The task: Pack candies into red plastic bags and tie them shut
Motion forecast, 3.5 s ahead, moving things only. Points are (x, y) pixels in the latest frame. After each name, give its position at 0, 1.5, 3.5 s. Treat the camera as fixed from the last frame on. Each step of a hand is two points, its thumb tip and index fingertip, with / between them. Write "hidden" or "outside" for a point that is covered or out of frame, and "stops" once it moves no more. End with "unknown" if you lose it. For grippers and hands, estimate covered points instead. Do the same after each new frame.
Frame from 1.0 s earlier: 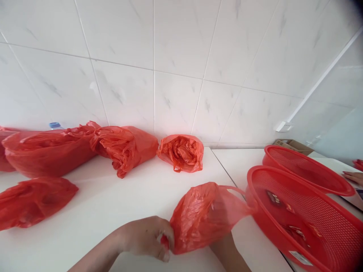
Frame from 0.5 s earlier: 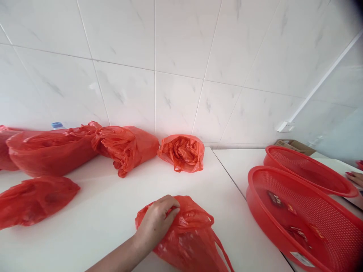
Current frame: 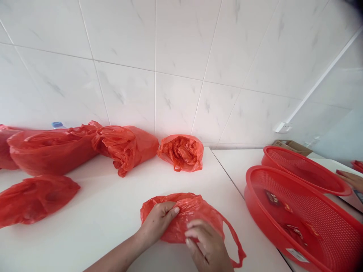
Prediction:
handful of red-wrapped candies: (296, 233) (296, 233) (281, 195)
left hand: (181, 208)/(177, 225) (160, 221)/(171, 211) (159, 200)/(160, 193)
right hand: (190, 241)/(185, 237) (196, 231)/(188, 207) (274, 200)/(273, 193)

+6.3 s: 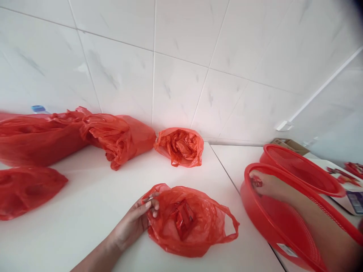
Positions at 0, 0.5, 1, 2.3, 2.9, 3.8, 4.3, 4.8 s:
red plastic bag: (186, 221) (179, 223) (183, 223) (162, 225) (171, 212) (175, 207) (172, 205) (171, 207)
handful of dark-wrapped candies: (257, 181) (190, 219) (183, 235) hidden hidden hidden hidden hidden
left hand: (152, 202)/(159, 196) (152, 203)/(159, 197) (151, 203)/(158, 196) (161, 197)/(174, 199) (163, 182)/(169, 190) (162, 189)/(162, 203) (149, 237)/(153, 180) (168, 204)/(168, 210)
right hand: (254, 178)/(255, 181) (202, 217)/(186, 212) (233, 224)/(242, 201) (166, 202)/(163, 186) (185, 176)/(166, 179) (188, 171)/(182, 167) (193, 206)/(194, 174) (176, 197)/(176, 200)

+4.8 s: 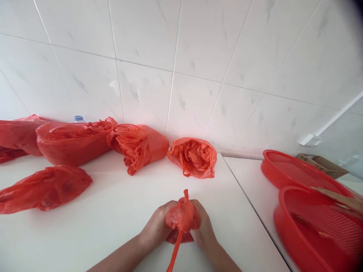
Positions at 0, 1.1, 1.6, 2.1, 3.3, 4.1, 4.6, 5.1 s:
red plastic bag: (183, 219) (186, 222) (190, 223) (149, 208) (81, 193) stops
red plastic bag: hidden hidden hidden hidden hidden hidden (189, 193) (183, 184)
left hand: (179, 215)/(179, 222) (193, 262)/(193, 258) (189, 248)/(197, 241) (138, 217)/(138, 223) (193, 169)/(195, 167) (182, 166)/(182, 162) (171, 195)/(177, 188) (175, 185)/(173, 191)
right hand: (188, 208)/(187, 212) (203, 200)/(204, 206) (211, 195)/(209, 199) (207, 201)/(206, 199) (187, 185)/(182, 179) unknown

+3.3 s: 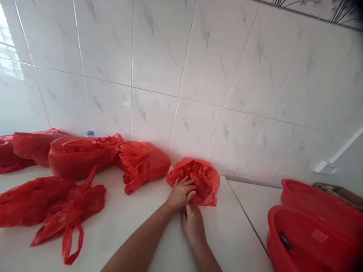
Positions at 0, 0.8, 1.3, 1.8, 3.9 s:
red plastic bag: hidden hidden (187, 222) (181, 210) (188, 235)
left hand: (193, 193)/(196, 190) (181, 188)/(182, 183) (166, 223)/(174, 214) (171, 211)/(169, 218) (167, 224)/(178, 214)

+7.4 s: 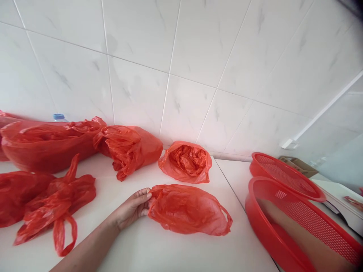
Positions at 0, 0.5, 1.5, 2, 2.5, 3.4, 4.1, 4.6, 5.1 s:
handful of dark-wrapped candies: hidden (261, 183) (178, 208) stops
red-wrapped candy: hidden hidden hidden hidden hidden hidden (241, 199) (186, 199) (186, 199)
left hand: (152, 195)/(149, 199) (153, 194)/(149, 198) (153, 196)/(151, 198) (154, 196)/(152, 198) (154, 196)/(151, 200) (153, 196)/(150, 199) (154, 196)/(150, 200) (153, 192)/(151, 199) (152, 197)/(154, 185)

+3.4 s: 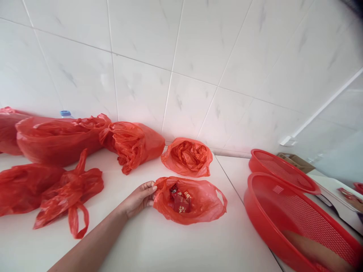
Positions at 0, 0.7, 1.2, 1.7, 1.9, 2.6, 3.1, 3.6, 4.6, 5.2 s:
red plastic bag: (189, 200) (189, 200) (188, 200) (189, 197) (192, 189) (189, 205) (192, 205) (194, 205) (191, 201) (186, 205)
red-wrapped candy: hidden (239, 189) (188, 191) (188, 191) hidden hidden hidden hidden hidden hidden
left hand: (157, 187)/(155, 190) (158, 187)/(155, 191) (157, 183)/(155, 190) (156, 187)/(158, 177) (155, 163)/(155, 162) (194, 178)/(193, 178) (186, 181)/(193, 184) (186, 183)/(193, 186) (178, 185)/(180, 190) (190, 224)/(189, 183)

